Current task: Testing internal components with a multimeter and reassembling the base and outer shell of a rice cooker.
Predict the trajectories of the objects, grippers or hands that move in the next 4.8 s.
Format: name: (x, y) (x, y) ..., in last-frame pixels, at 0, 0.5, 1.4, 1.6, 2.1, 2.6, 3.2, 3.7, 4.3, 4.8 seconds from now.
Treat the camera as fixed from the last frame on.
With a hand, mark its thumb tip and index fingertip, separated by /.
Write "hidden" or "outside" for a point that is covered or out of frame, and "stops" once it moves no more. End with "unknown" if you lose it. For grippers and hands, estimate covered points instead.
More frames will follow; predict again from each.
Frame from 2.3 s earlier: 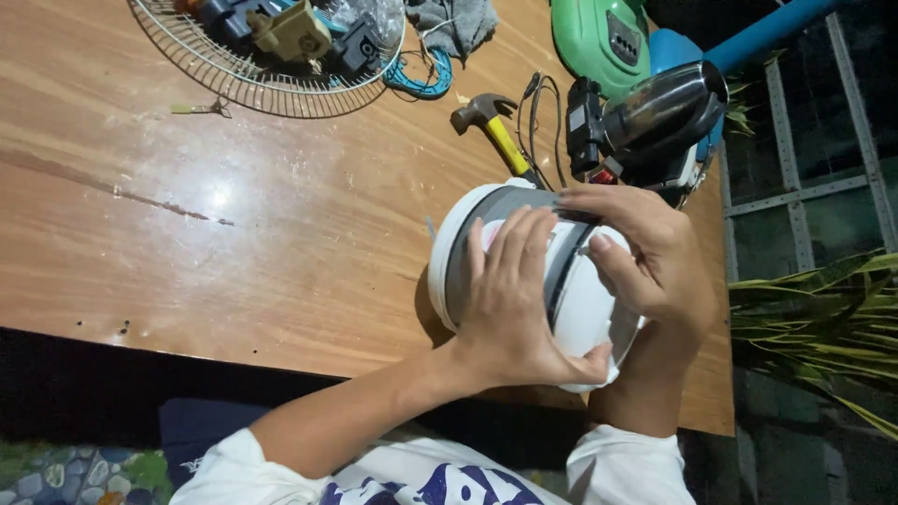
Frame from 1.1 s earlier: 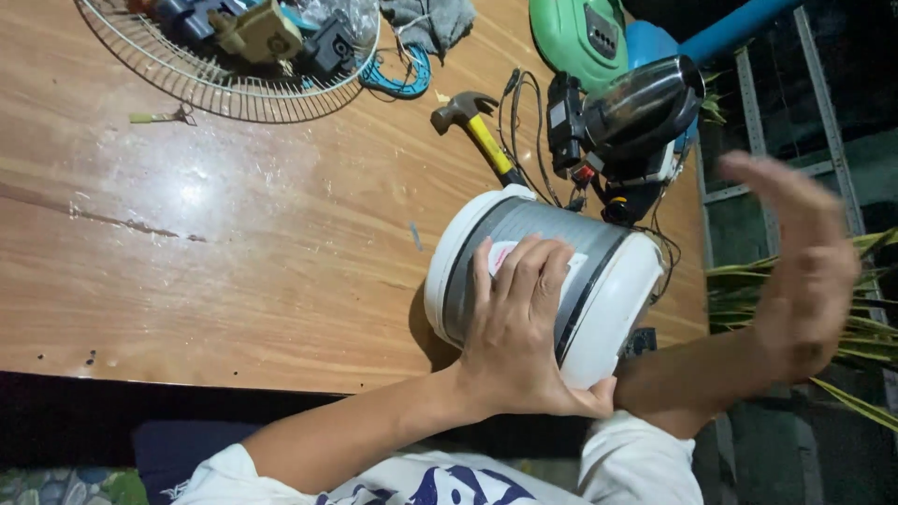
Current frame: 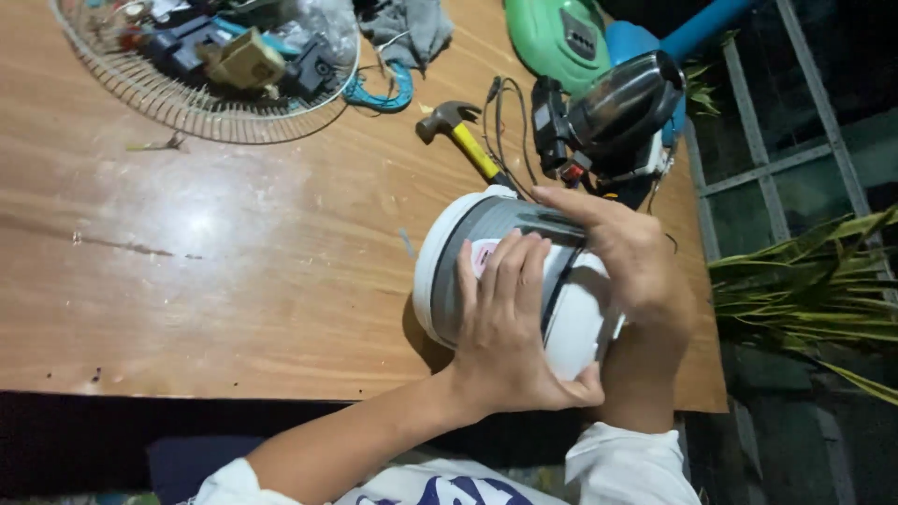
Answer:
white and grey rice cooker: (516, 285) (517, 285) (525, 283) (545, 278) (558, 281) (554, 283) (561, 287) (547, 292) (550, 291) (552, 301)
left hand: (597, 360)/(545, 246) (590, 367)/(542, 250) (606, 371)/(553, 257) (560, 302)/(530, 233) (569, 224)/(562, 156) (610, 280)/(654, 204) (624, 325)/(633, 211) (628, 294)/(612, 216) (597, 261)/(593, 203) (596, 262)/(605, 216)
right hand: (585, 231)/(548, 193) (601, 200)/(549, 207) (609, 293)/(586, 232) (640, 278)/(601, 223) (645, 291)/(648, 231) (650, 268)/(641, 220) (639, 264)/(633, 231) (624, 270)/(619, 238) (646, 245)/(610, 220) (656, 253)/(621, 242)

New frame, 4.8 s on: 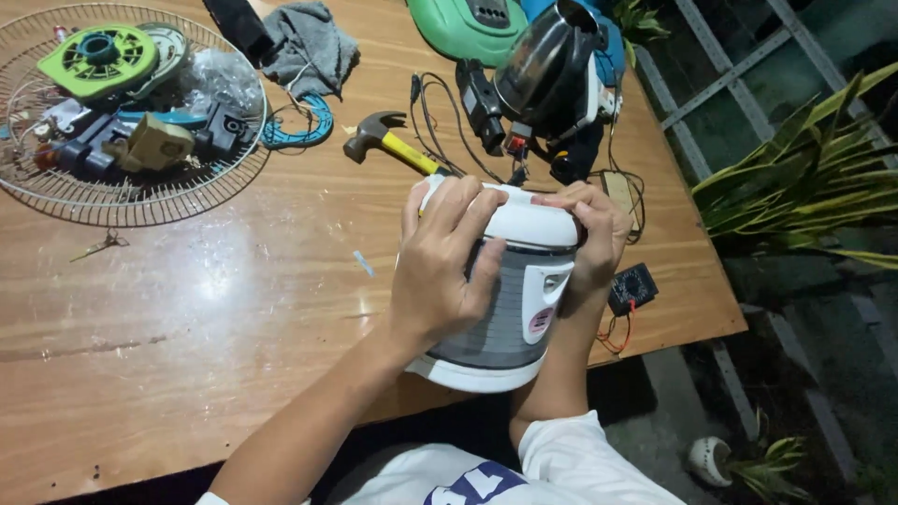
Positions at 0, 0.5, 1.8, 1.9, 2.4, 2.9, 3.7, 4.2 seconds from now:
white and grey rice cooker: (488, 285) (454, 284) (434, 282) (431, 280) (441, 277) (437, 296) (442, 281) (429, 290)
left hand: (502, 239)/(505, 192) (403, 281)/(406, 220) (418, 283)/(436, 224) (414, 281)/(436, 227) (402, 277)/(435, 228) (315, 303)/(345, 239) (467, 362)/(395, 264) (408, 327)/(352, 224)
right hand: (579, 207)/(546, 207) (558, 221)/(535, 232) (494, 297)/(472, 243) (489, 300)/(466, 245) (470, 327)/(474, 243) (496, 370)/(540, 233) (526, 343)/(537, 220) (532, 337)/(528, 233)

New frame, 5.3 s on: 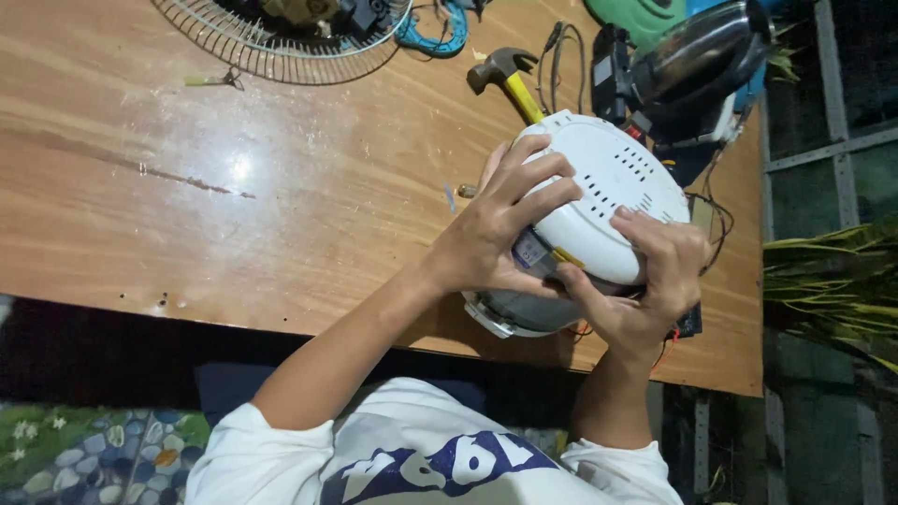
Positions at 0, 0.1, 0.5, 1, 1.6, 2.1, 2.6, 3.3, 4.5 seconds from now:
white and grey rice cooker: (575, 224) (578, 229) (575, 244) (540, 255) (529, 252) (521, 261) (481, 279) (508, 262) (387, 197)
claw hammer with yellow and black handle: (518, 91) (518, 91) (518, 91) (518, 91) (518, 91) (518, 91) (518, 91) (518, 91) (561, 136)
left hand: (576, 289)/(579, 195) (568, 298)/(573, 202) (524, 248)/(536, 166) (463, 272)/(453, 127) (460, 280)/(451, 142) (490, 285)/(444, 149) (431, 322)/(351, 207) (451, 234)/(432, 147) (267, 194)/(245, 111)
right hand: (561, 265)/(618, 224) (555, 269)/(613, 229) (695, 269)/(683, 205) (614, 334)/(649, 251) (587, 329)/(626, 244) (568, 343)/(605, 255) (508, 370)/(583, 287) (540, 345)/(605, 250) (545, 132)/(553, 118)

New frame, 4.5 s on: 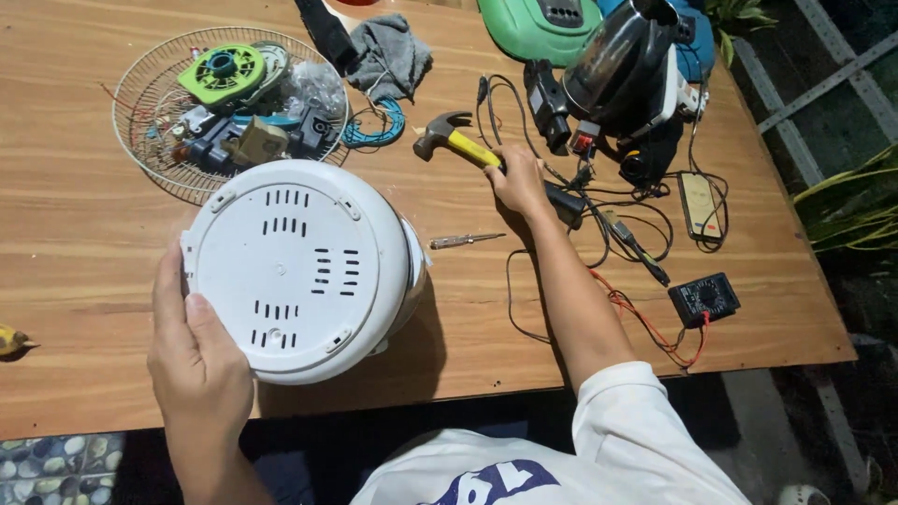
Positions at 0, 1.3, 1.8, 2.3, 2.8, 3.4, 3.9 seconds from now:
white and grey rice cooker: (299, 272) (298, 275) (288, 262) (338, 268) (348, 269) (345, 293) (329, 306)
claw hammer with yellow and black handle: (498, 166) (518, 151) stops
small metal screw: hidden (485, 167) (481, 162) (409, 305) (401, 319) (468, 238) (511, 186)
left hand: (190, 299)/(171, 246) (198, 314)/(167, 260) (216, 317)/(164, 266) (338, 326)/(310, 275) (352, 326)/(329, 274) (386, 332)/(350, 284) (379, 344)/(353, 294)
right hand: (487, 167)/(491, 152) (486, 172)/(487, 163) (481, 166)/(485, 158) (409, 308)/(415, 294) (412, 330)/(412, 317) (426, 340)/(414, 327) (523, 183)/(524, 178)

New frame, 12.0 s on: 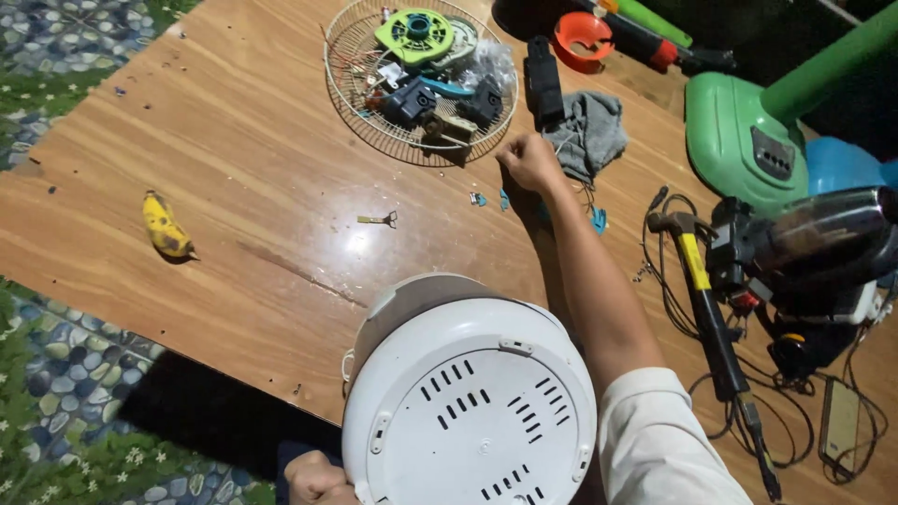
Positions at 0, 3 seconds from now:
wire fan guard holding spare parts: (421, 80) (424, 61)
right hand: (495, 149)/(513, 162) (375, 128)/(363, 106)

